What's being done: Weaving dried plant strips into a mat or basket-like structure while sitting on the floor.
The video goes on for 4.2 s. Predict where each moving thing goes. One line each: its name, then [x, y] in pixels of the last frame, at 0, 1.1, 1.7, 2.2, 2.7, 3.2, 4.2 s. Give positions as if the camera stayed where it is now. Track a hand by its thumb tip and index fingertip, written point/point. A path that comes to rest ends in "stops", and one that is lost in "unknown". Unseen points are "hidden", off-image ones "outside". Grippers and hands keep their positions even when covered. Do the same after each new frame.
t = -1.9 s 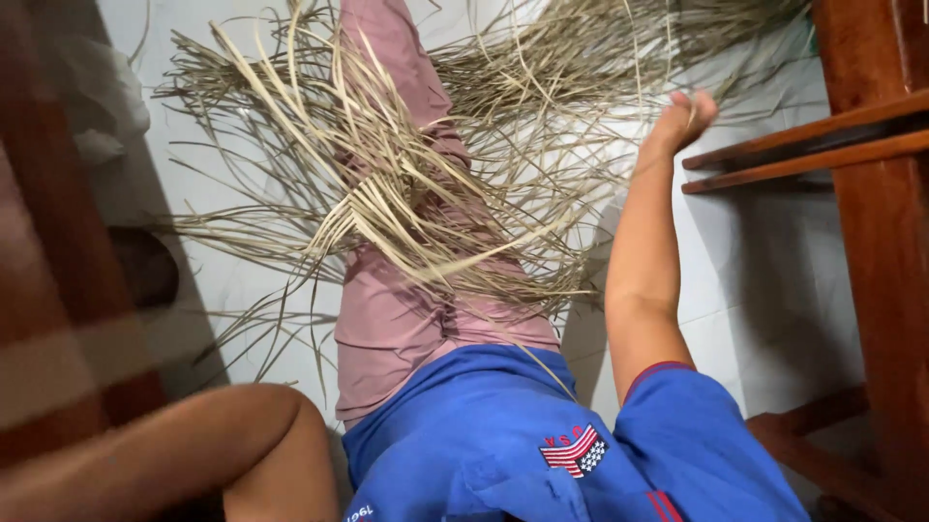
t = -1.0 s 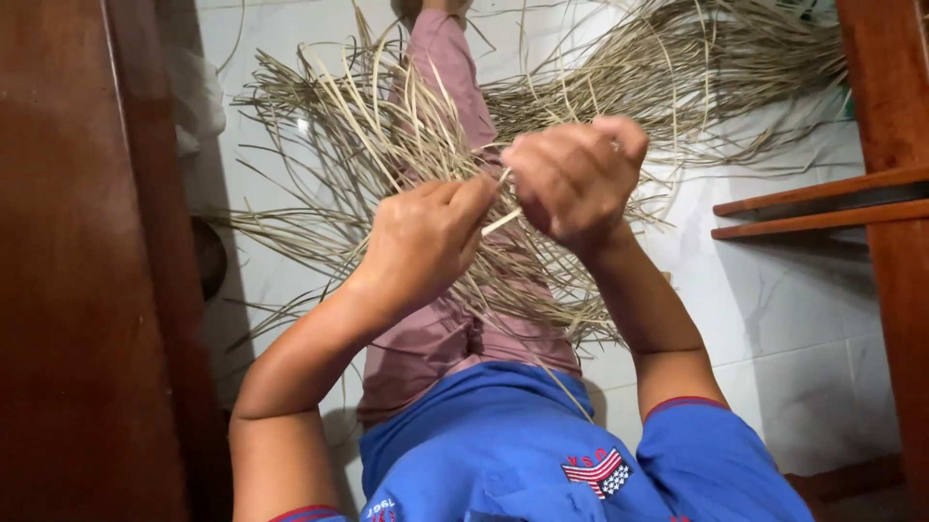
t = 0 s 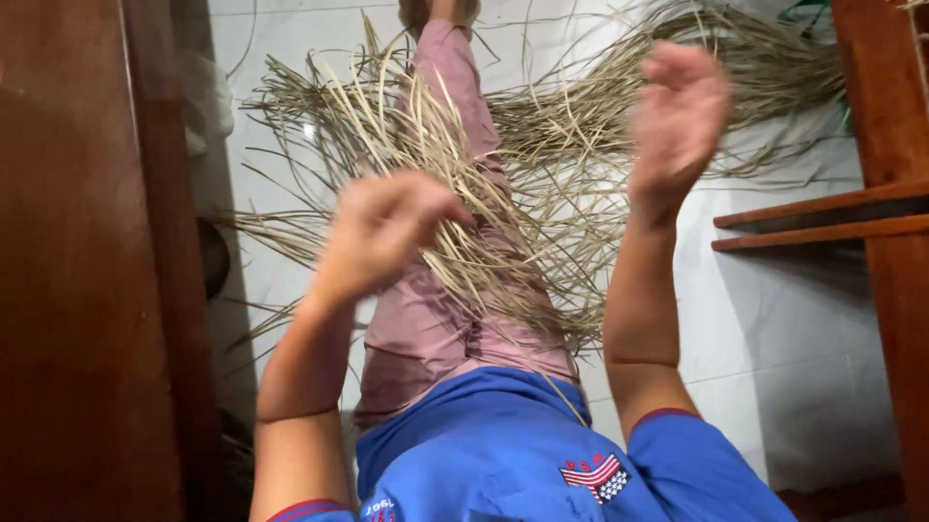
partly woven mat of dried strips: [443, 196] [443, 196] [443, 196] [443, 196] [443, 196] [424, 204] [435, 210]
single long dried strip: hidden [422, 299] [489, 152] [435, 183] [409, 199] [389, 187] [407, 200]
right hand: [644, 105]/[667, 64] [758, 159]/[754, 149] [524, 140]/[517, 128] [674, 92]/[675, 64] [530, 126]/[524, 127] [409, 177]/[416, 181] [430, 209]/[431, 199]

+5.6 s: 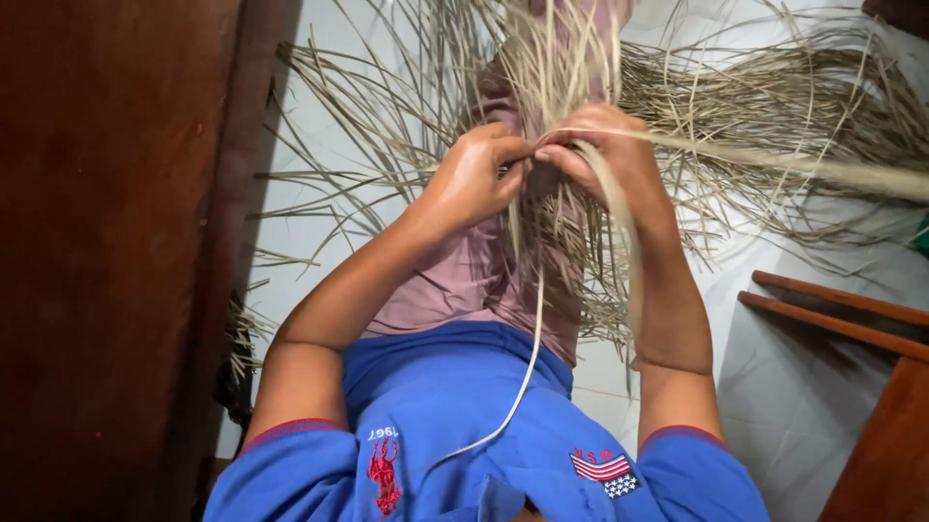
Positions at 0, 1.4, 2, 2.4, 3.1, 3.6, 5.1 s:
partly woven mat of dried strips: [549, 160] [544, 160] [542, 169] [543, 164] [550, 164] [546, 170] [537, 185]
left hand: [527, 169]/[534, 162] [528, 161]/[526, 173] [530, 175]/[529, 174] [529, 170]/[523, 171] [537, 162]/[554, 156] [533, 164]/[550, 158] [504, 82]/[488, 80]
right hand: [539, 151]/[545, 146] [540, 150]/[554, 161] [541, 165]/[539, 164] [550, 159]/[551, 144] [551, 149]/[555, 149] [553, 171]/[558, 173] [518, 224]/[555, 246]

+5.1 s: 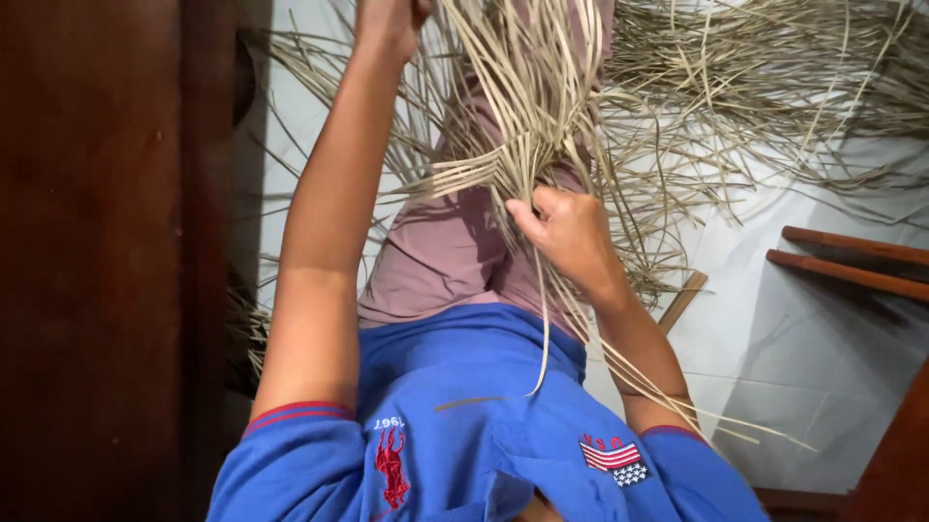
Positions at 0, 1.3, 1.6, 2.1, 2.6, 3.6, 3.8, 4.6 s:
partly woven mat of dried strips: [525, 162] [550, 159] stops
single long dried strip: hidden hidden [734, 26] [712, 126] [649, 155] [409, 237] [453, 247] [730, 311]
left hand: [480, 55]/[465, 54] [467, 103]/[466, 93] [570, 99]/[571, 81] [588, 101]/[605, 97] [656, 149]/[654, 136] outside/[6, 280] unknown
right hand: [508, 206]/[550, 226] [680, 53]/[692, 42] [721, 60]/[715, 52] [900, 171]/[899, 154] [640, 160]/[637, 156] [797, 200]/[804, 190] [827, 194]/[825, 181] outside

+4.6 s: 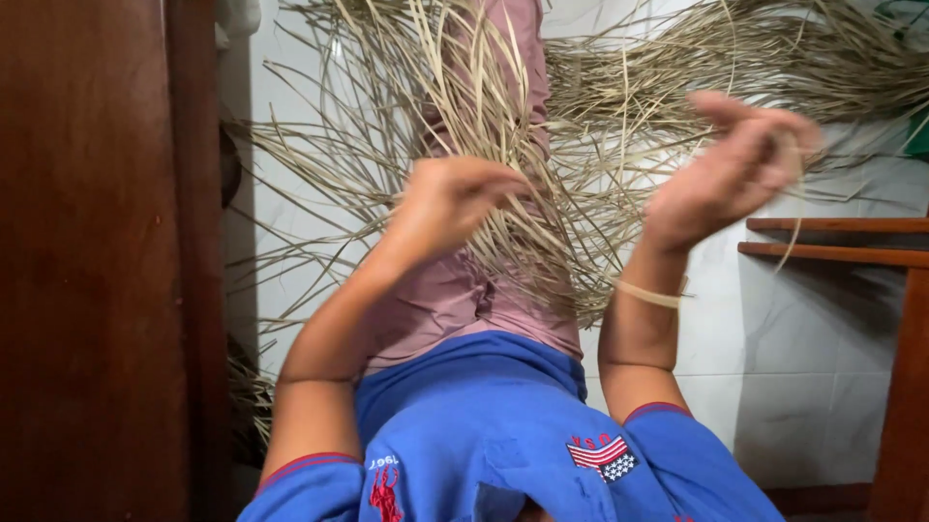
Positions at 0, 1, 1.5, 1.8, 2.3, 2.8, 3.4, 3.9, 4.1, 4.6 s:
partly woven mat of dried strips: [491, 196] [475, 189] [479, 186] [476, 188] [478, 187] [476, 184] [477, 182] [480, 181] stops
single long dried strip: [650, 296] [463, 165] [492, 148] [470, 171] [472, 171] hidden hidden hidden hidden hidden
left hand: [496, 194]/[516, 177] [453, 175]/[447, 167] [447, 175]/[448, 181] [457, 173]/[452, 181] [460, 177]/[456, 181] [458, 184]/[463, 177] [463, 187]/[463, 181] [467, 175]/[467, 169] [468, 177]/[472, 173] [472, 177]/[475, 173]
right hand: [764, 121]/[771, 111] [482, 161]/[479, 152] [541, 121]/[545, 103] [491, 180]/[488, 172] [488, 179]/[492, 165] [470, 172]/[463, 153] [464, 152]/[466, 142] [479, 178]/[483, 178] [478, 160]/[477, 152] [469, 157]/[483, 156]

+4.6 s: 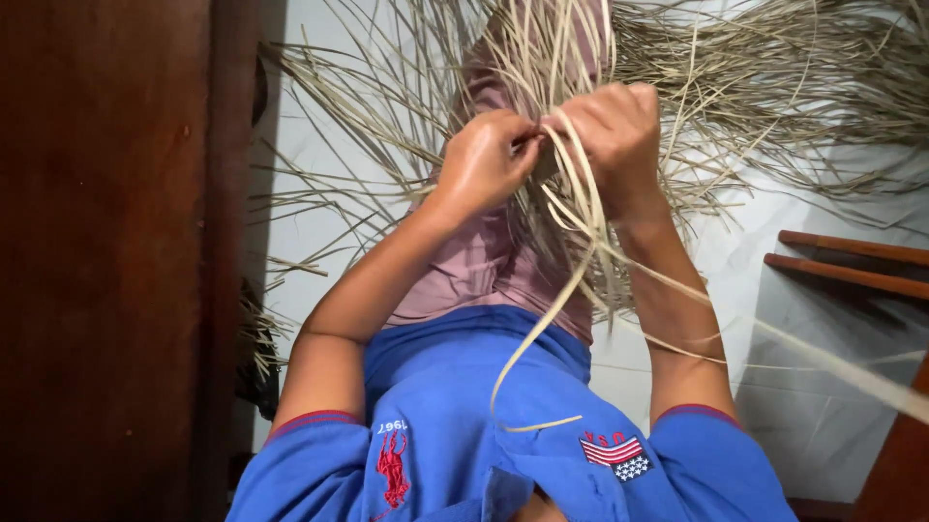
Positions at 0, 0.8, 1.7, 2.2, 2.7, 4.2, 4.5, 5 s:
partly woven mat of dried strips: [543, 148] [538, 149] [542, 172] [550, 166] [540, 171] stops
single long dried strip: hidden hidden hidden hidden hidden [676, 355] [523, 183] [553, 143]
left hand: [531, 144]/[534, 140] [541, 138]/[527, 138] [555, 150]/[526, 158] [547, 157]/[524, 147] [593, 146]/[639, 138] [341, 80]/[334, 60] [555, 146]/[571, 131] [331, 150]/[335, 146]
right hand: [536, 120]/[550, 122] [542, 185]/[549, 177] [525, 230]/[553, 227] [704, 164]/[709, 159] [635, 165]/[660, 151] outside [725, 94]/[723, 85] [816, 126]/[805, 127]

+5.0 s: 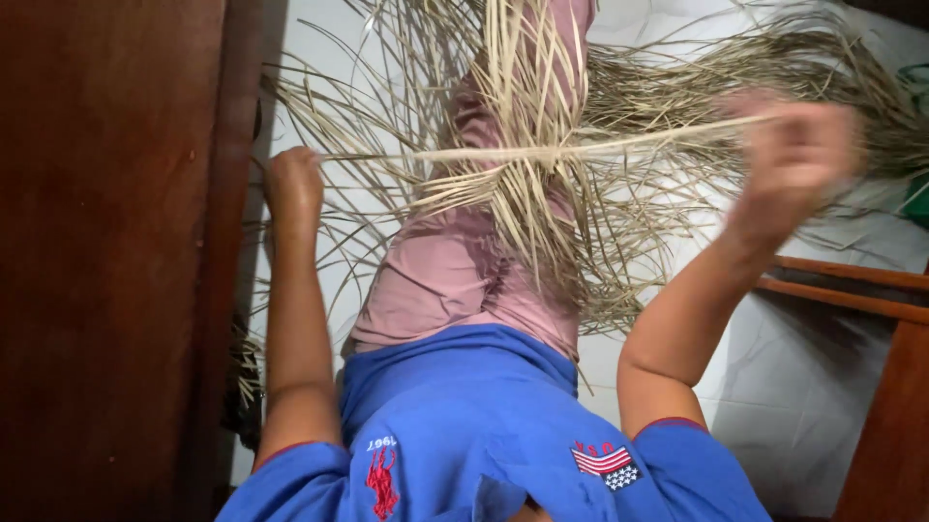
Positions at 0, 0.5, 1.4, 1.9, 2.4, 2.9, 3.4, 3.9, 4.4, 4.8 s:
single long dried strip: [537, 152] [514, 149] hidden hidden hidden hidden hidden hidden hidden hidden
left hand: [320, 161]/[323, 156] [509, 161]/[504, 143] [508, 160]/[503, 162] [507, 162]/[511, 159] [515, 161]/[514, 154] [520, 156]/[516, 155] [518, 160]/[509, 161] [522, 163]/[513, 167] [438, 27]/[435, 35] [514, 158]/[506, 159]
right hand: [773, 134]/[763, 135] [517, 148]/[527, 142] [524, 168]/[535, 151] [522, 165]/[520, 152] [531, 149]/[527, 148] [529, 171]/[529, 171] [533, 158]/[541, 153] [523, 194]/[544, 191] [514, 225]/[547, 235] [518, 237]/[544, 237]

